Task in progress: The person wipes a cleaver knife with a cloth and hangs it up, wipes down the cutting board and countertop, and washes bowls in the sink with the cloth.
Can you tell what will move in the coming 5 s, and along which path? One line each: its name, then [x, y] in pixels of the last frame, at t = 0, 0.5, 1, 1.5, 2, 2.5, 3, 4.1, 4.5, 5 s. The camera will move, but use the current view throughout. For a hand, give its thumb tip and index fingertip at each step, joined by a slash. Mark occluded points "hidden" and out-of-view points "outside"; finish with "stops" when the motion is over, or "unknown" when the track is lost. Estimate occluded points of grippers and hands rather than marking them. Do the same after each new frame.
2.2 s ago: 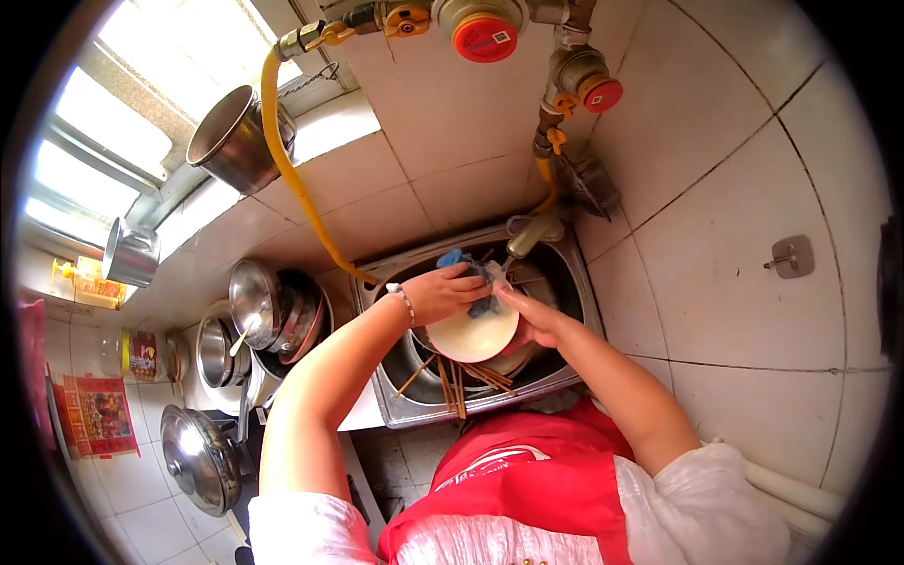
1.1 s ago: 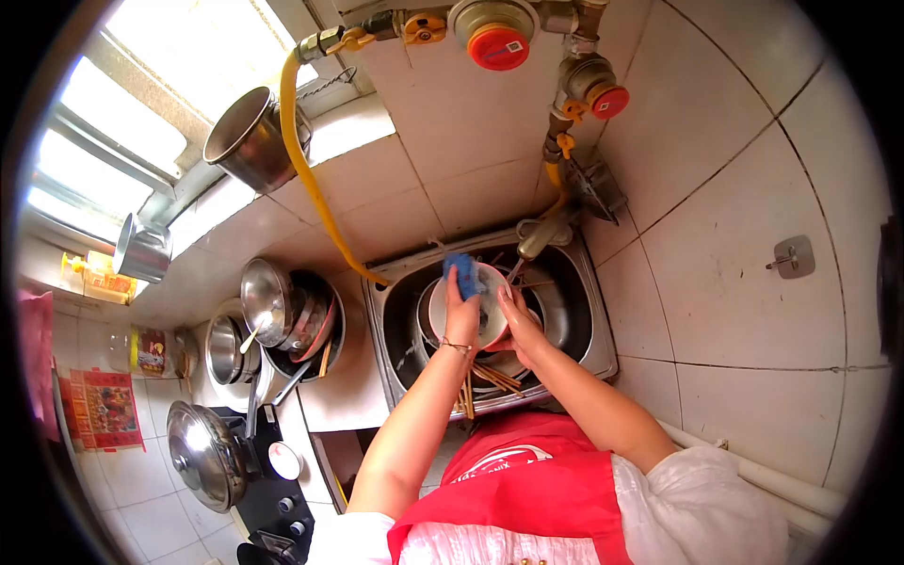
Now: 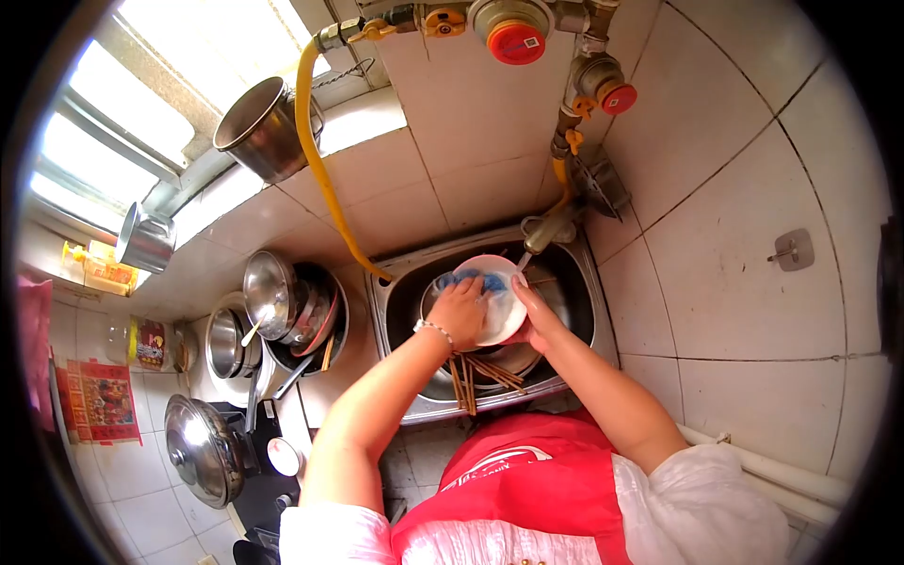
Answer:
white ceramic bowl with pink pattern: [490, 299] [473, 298] [447, 299] [453, 334] [475, 317] [492, 301] [479, 307] [512, 320] [490, 298] [463, 334]
blue dishcloth: [473, 284] [497, 329] [461, 327] [452, 274] [460, 363] [447, 312] [462, 325] [452, 316] [446, 320] [478, 271]
left hand: [482, 313]/[483, 294] [490, 336]/[491, 323] [476, 359]/[488, 332] [438, 270]/[452, 283] [444, 321]/[464, 308] [449, 330]/[449, 310] [489, 362]/[505, 341] [455, 330]/[453, 310] [456, 339]/[452, 323] [470, 274]/[476, 273]
right hand: [515, 279]/[503, 282] [506, 291]/[502, 287] [461, 328]/[445, 329] [469, 346]/[457, 352] [485, 306]/[487, 297] [498, 303]/[477, 302] [491, 316]/[458, 315] [503, 316]/[474, 323] [487, 306]/[470, 310] [469, 344]/[458, 349]

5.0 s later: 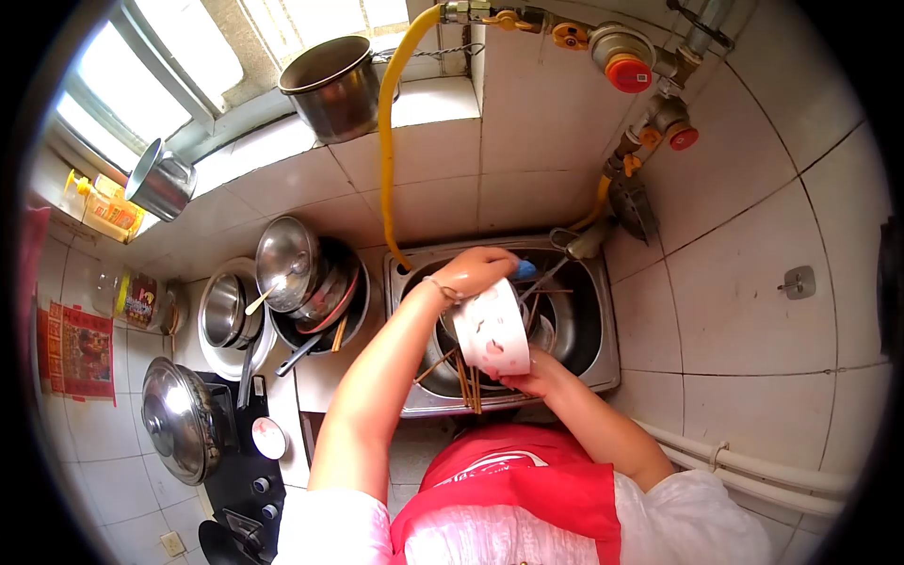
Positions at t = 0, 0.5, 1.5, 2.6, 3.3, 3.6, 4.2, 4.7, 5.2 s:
white ceramic bowl with pink pattern: [492, 329] [516, 297] [516, 288] [544, 287] [514, 294] [508, 288] [511, 296] [537, 286] [515, 291]
blue dishcloth: [521, 268] [520, 331] hidden [526, 293] [531, 279] [521, 280] [516, 277] [529, 294] hidden
left hand: [515, 270]/[516, 270] [477, 289]/[491, 291] [545, 328]/[542, 322] [495, 325]/[491, 294] [507, 346]/[525, 319] [508, 338]/[521, 313] [494, 337]/[510, 321] [481, 333]/[500, 325] [516, 310]/[512, 294]
right hand: [497, 340]/[484, 344] [536, 310]/[543, 296] [538, 300]/[544, 285] [564, 314]/[575, 283] [533, 313]/[542, 287] [530, 306]/[538, 275] [534, 312]/[541, 284] [559, 305]/[573, 274] [542, 312]/[559, 279]

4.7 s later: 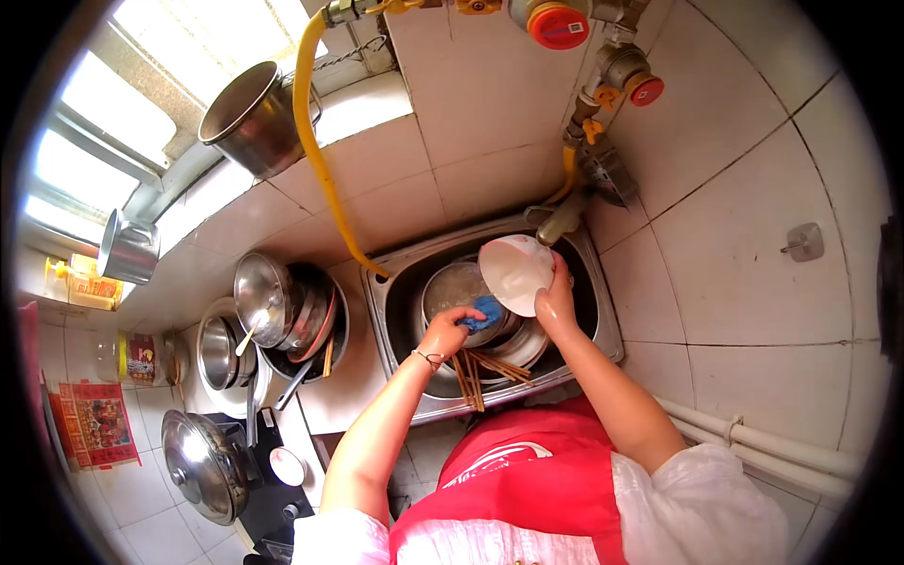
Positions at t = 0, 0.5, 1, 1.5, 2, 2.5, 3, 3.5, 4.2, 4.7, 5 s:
white ceramic bowl with pink pattern: [517, 274] [493, 285] [487, 280] [503, 284] [534, 281] [536, 286] [531, 286] [520, 295] [509, 308] [511, 312] [504, 290]
blue dishcloth: [483, 312] hidden hidden hidden [453, 310] stops
left hand: [467, 333]/[485, 321] [497, 306]/[492, 288] [478, 293]/[471, 281] [490, 294]/[485, 284] [515, 282]/[508, 276] [502, 272]/[494, 262] [501, 268]/[488, 254] [501, 271]/[508, 245] [506, 269]/[490, 266] [495, 279]/[490, 268] [526, 339]/[525, 325]
right hand: [544, 290]/[553, 255] [525, 303]/[539, 264] [519, 305]/[529, 265] [530, 312]/[540, 277] [557, 309]/[574, 275] [558, 316]/[563, 286] [554, 316]/[552, 281] [547, 320]/[541, 286] [542, 330]/[520, 308] [542, 334]/[518, 315] [532, 289]/[524, 295]

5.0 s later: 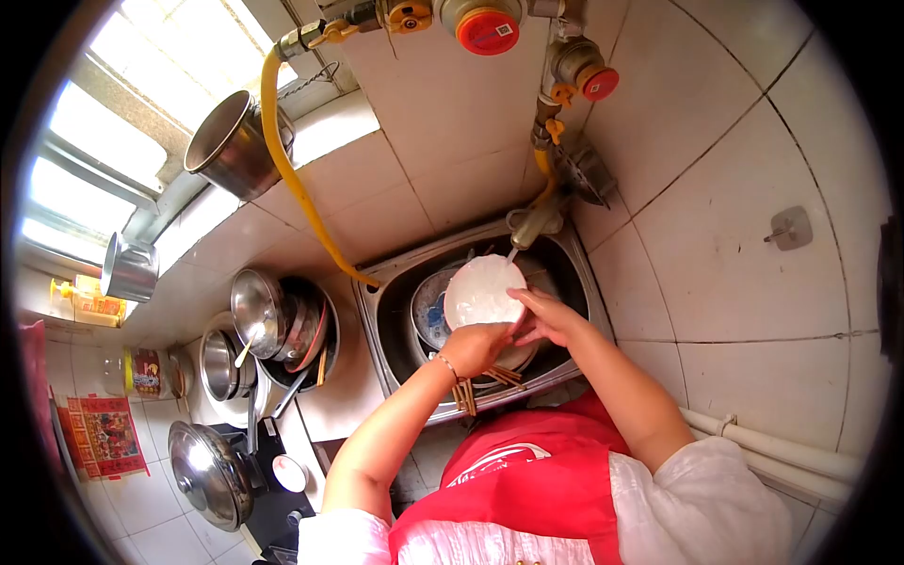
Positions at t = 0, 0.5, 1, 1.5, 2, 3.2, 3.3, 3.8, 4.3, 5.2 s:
white ceramic bowl with pink pattern: [486, 295] [487, 291] [482, 261] [486, 282] [472, 277] [307, 534] [309, 529] [293, 511] [291, 496] [295, 486]
blue dishcloth: [435, 314] [435, 314] [435, 314] [435, 314] [435, 314] [435, 314] [435, 314] [435, 314] [435, 314] [438, 279]
left hand: [509, 343]/[509, 329] [481, 277]/[490, 273] [498, 273]/[503, 272] [524, 325]/[526, 306] [485, 317]/[486, 301] [338, 539]/[337, 535] [339, 537]/[337, 532] [325, 519]/[323, 513] [324, 507]/[306, 499] [457, 338]/[465, 324]
right hand: [512, 293]/[508, 299] [472, 247]/[473, 250] [522, 250]/[500, 253] [518, 277]/[514, 272] [528, 230]/[513, 250] [508, 315]/[504, 323] [496, 320]/[493, 328] [521, 334]/[517, 342] [485, 325]/[486, 331] [502, 294]/[498, 289]

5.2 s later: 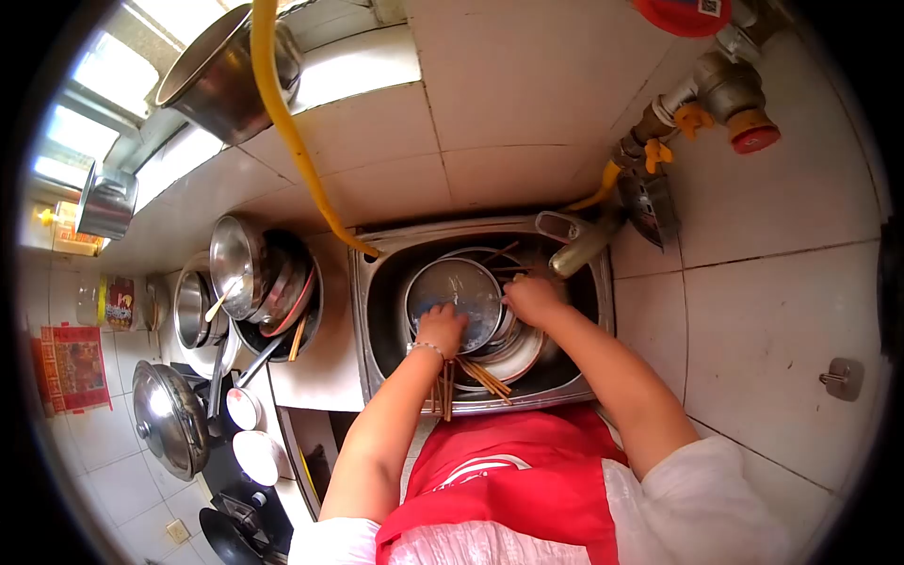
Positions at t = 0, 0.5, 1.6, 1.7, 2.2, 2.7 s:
blue dishcloth: [459, 316] [453, 315] [487, 341] [484, 341] [476, 323] [506, 337]
stainless steel bowl: [453, 304] [453, 304] [491, 332] [490, 336] [494, 328] [476, 330]
left hand: [452, 336]/[464, 321] [476, 356]/[468, 331] [467, 361]/[476, 350] [461, 348]/[478, 342] [470, 346]/[463, 338] [491, 339]/[498, 328]
right hand: [513, 301]/[511, 293] [537, 296]/[544, 292] [528, 342]/[536, 308] [526, 346]/[528, 313] [523, 350]/[530, 317] [530, 328]/[516, 323]

